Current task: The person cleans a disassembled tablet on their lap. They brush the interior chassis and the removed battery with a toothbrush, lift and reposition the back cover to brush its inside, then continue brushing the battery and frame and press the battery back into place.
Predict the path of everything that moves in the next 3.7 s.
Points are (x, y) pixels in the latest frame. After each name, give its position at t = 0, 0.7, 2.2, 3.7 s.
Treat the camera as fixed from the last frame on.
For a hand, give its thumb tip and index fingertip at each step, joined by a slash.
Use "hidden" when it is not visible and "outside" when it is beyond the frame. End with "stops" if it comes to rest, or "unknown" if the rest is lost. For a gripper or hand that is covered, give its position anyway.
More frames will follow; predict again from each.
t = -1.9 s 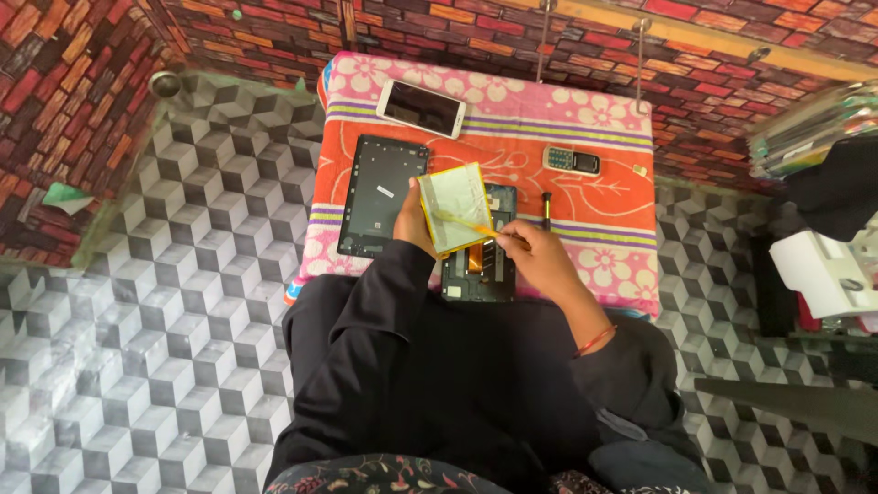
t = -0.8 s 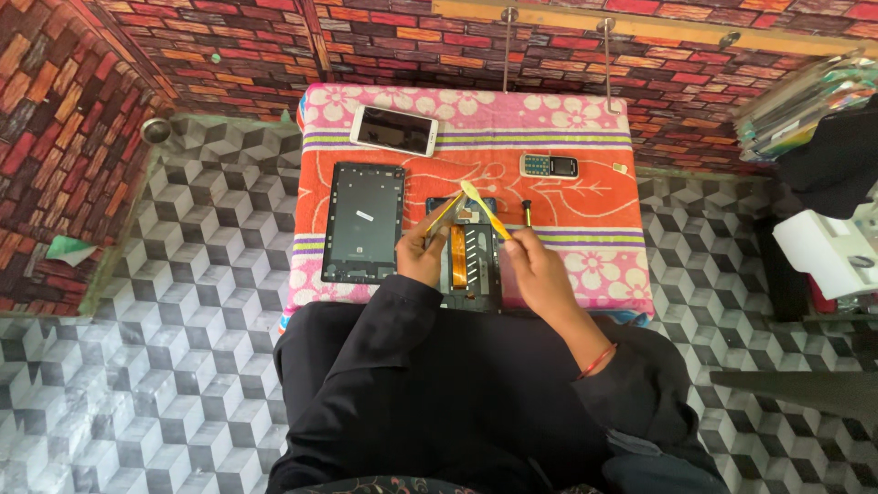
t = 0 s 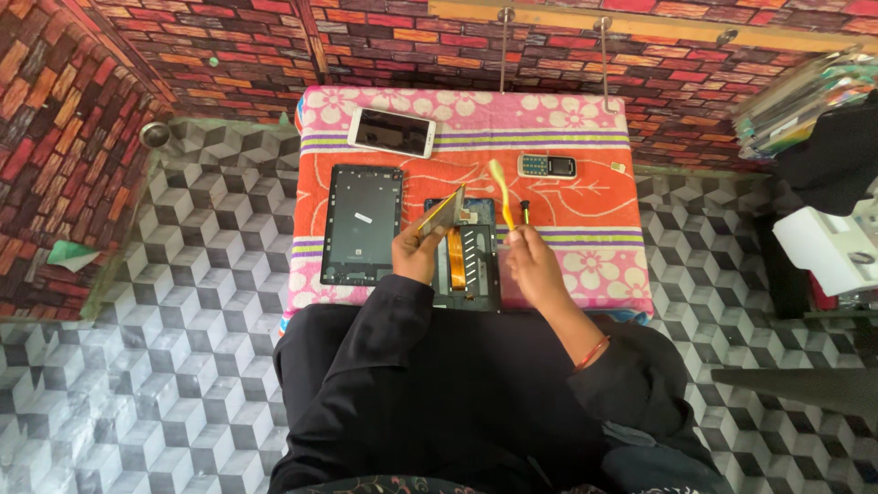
yellow-edged silver battery: (442, 213) (432, 216) (441, 231) (441, 235)
yellow toothbrush: (506, 204) (479, 246) (483, 234) (491, 220)
left hand: (443, 224)/(445, 200) (429, 219)/(428, 198) (399, 203)/(432, 198) (410, 211)/(448, 206)
right hand: (512, 231)/(507, 243) (489, 262)/(486, 277) (503, 251)/(507, 250) (505, 245)/(507, 253)

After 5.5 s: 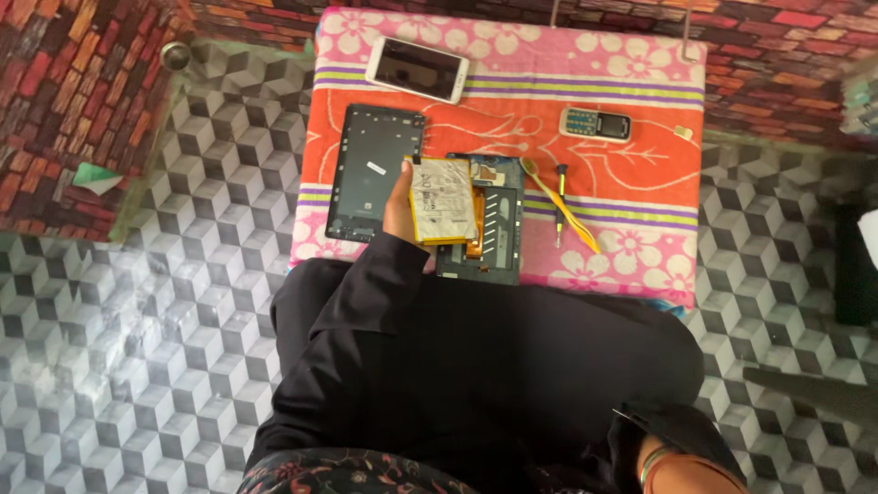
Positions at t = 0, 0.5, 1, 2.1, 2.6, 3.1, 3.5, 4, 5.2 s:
yellow-edged silver battery: (443, 200) (440, 203) (450, 242) (446, 253) (468, 225) (468, 215) (462, 208) (467, 198) (465, 245)
gray tablet back cover: (375, 173) (375, 173) (375, 173) (375, 173) (375, 173) (375, 173) (375, 173) (375, 173) (389, 184)
left hand: (407, 161)/(451, 161) (399, 168)/(441, 166) (430, 182)/(462, 197) (443, 224)/(448, 181) (452, 237)/(453, 177) (467, 248)/(460, 192) (470, 247)/(461, 189) (473, 238)/(464, 183) (356, 191)/(338, 156)

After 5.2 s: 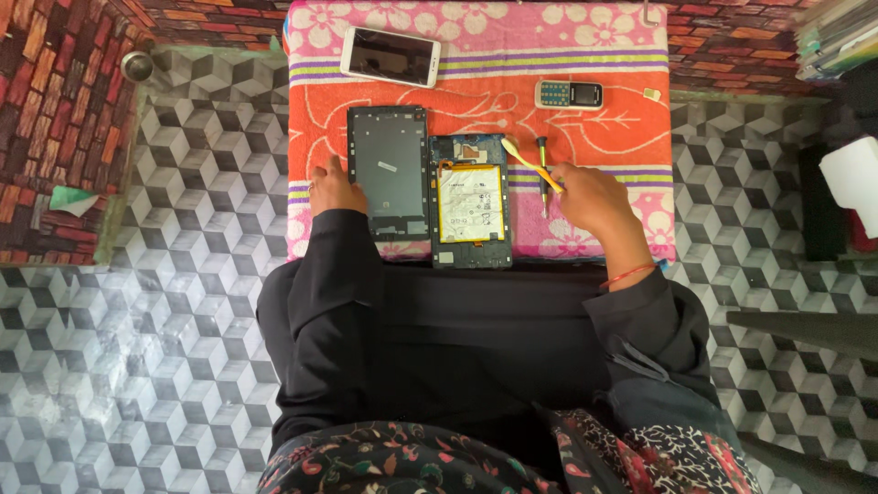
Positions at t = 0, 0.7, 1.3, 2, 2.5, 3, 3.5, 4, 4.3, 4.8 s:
yellow toothbrush: (542, 172) (514, 174) (542, 141) (500, 180) (486, 162) (520, 130) (527, 136) (511, 134) (453, 219) (467, 236)
gray tablet back cover: (387, 173) (403, 144) (443, 164) (451, 165) (454, 171) (467, 187) (440, 156) (450, 164) (453, 162) (457, 165)
left hand: (353, 184)/(332, 151) (359, 151)/(359, 138) (389, 160)/(393, 163) (397, 162)/(403, 166) (404, 164)/(410, 169) (423, 176)/(423, 176) (395, 159)/(397, 157) (403, 163)/(404, 160) stops
right hand: (567, 191)/(557, 178) (547, 189)/(540, 180) (565, 163)/(561, 153) (525, 194)/(522, 189) (508, 191)/(510, 190) (546, 149)/(559, 152) (550, 165)/(559, 170) (524, 170)/(529, 177) (483, 226)/(491, 231) (497, 241)/(512, 239)

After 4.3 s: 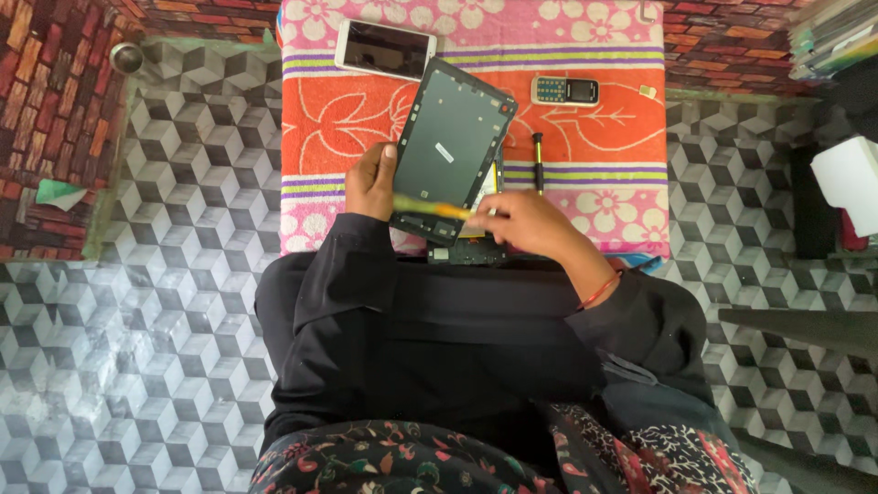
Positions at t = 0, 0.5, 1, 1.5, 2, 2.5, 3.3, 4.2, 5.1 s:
yellow toothbrush: (447, 210) (462, 228) (516, 142) (508, 129) (538, 119) (619, 78) (543, 109) (493, 147) (515, 143)
gray tablet back cover: (447, 152) (452, 155) (450, 156) (461, 164) (460, 159) (493, 209) (450, 152) (458, 157) (426, 135)
left hand: (391, 149)/(398, 153) (396, 151)/(401, 155) (397, 151)/(402, 157) (407, 157)/(411, 161) (405, 156)/(410, 158) (468, 197)/(491, 204) (390, 150)/(418, 142) (394, 150)/(424, 143) (345, 139)/(393, 119)
right hand: (477, 218)/(486, 222) (492, 232)/(507, 231) (537, 172)/(548, 183) (523, 166)/(536, 179) (563, 145)/(566, 162) (626, 114)/(600, 135) (566, 133)/(552, 148) (513, 171)/(506, 185) (534, 173)/(536, 183)

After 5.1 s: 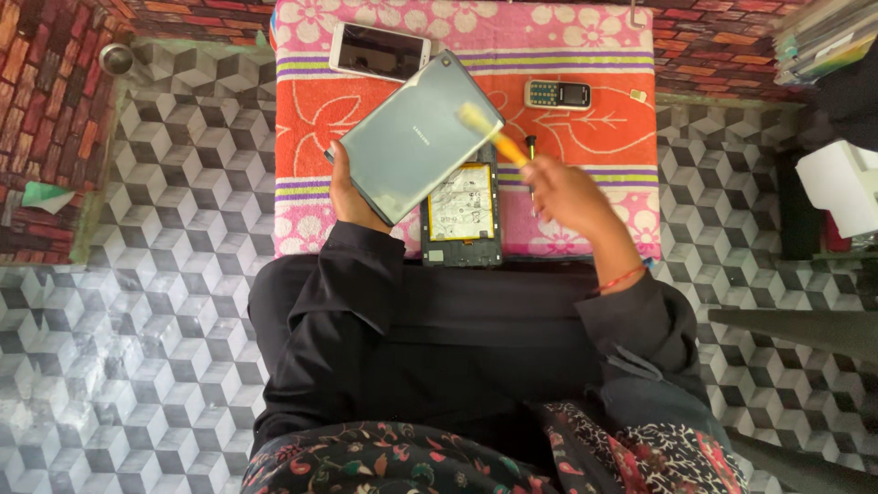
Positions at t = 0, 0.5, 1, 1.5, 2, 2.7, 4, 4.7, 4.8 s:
yellow toothbrush: (505, 145) (511, 142) (544, 142) (502, 118) (504, 137) (502, 129) (569, 166) stops
gray tablet back cover: (416, 137) (418, 137) (414, 132) (471, 181) (445, 143) (472, 146) (472, 191) (461, 201) (463, 200)
left hand: (333, 141)/(382, 121) (354, 142)/(388, 126) (361, 145)/(387, 125) (411, 172)/(419, 157) (418, 176)/(416, 137) (438, 194)/(441, 179) (431, 186)/(430, 161) (432, 198)/(430, 169) (435, 199)/(429, 165)
right hand: (524, 176)/(526, 186) (532, 174)/(536, 187) (573, 156)/(571, 174) (565, 149)/(568, 177) (527, 165)/(527, 181) (521, 171)/(518, 159) (500, 191)/(519, 144) (479, 200)/(504, 165) (479, 200)/(503, 164)

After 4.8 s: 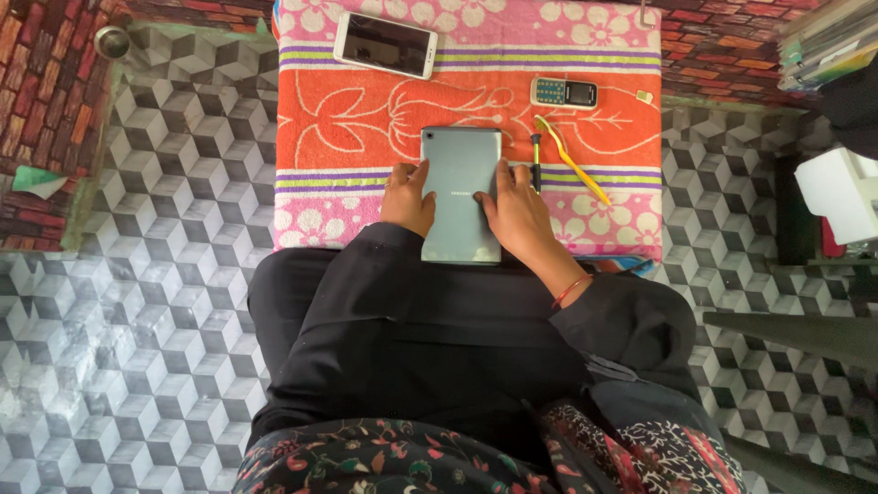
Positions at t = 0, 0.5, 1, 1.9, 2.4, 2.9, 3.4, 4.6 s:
yellow toothbrush: (571, 163) (571, 163) (567, 158) (533, 183) (541, 205) (540, 182) (539, 196) (511, 246)
gray tablet back cover: (461, 195) (460, 187) (351, 182) (324, 152) (338, 157) stops
left hand: (432, 193)/(427, 157) (431, 173)/(415, 145) (368, 143)/(393, 136) (254, 119)/(274, 111) (320, 122)/(265, 105) (474, 275)/(482, 195) (474, 265)/(474, 184) (473, 266)/(472, 185)
right hand: (477, 195)/(504, 159) (482, 190)/(501, 146) (577, 178)/(591, 156) (563, 205)/(567, 191) (570, 228)/(570, 210) (567, 211)/(565, 189) (569, 226)/(563, 202) (549, 260)/(539, 240)

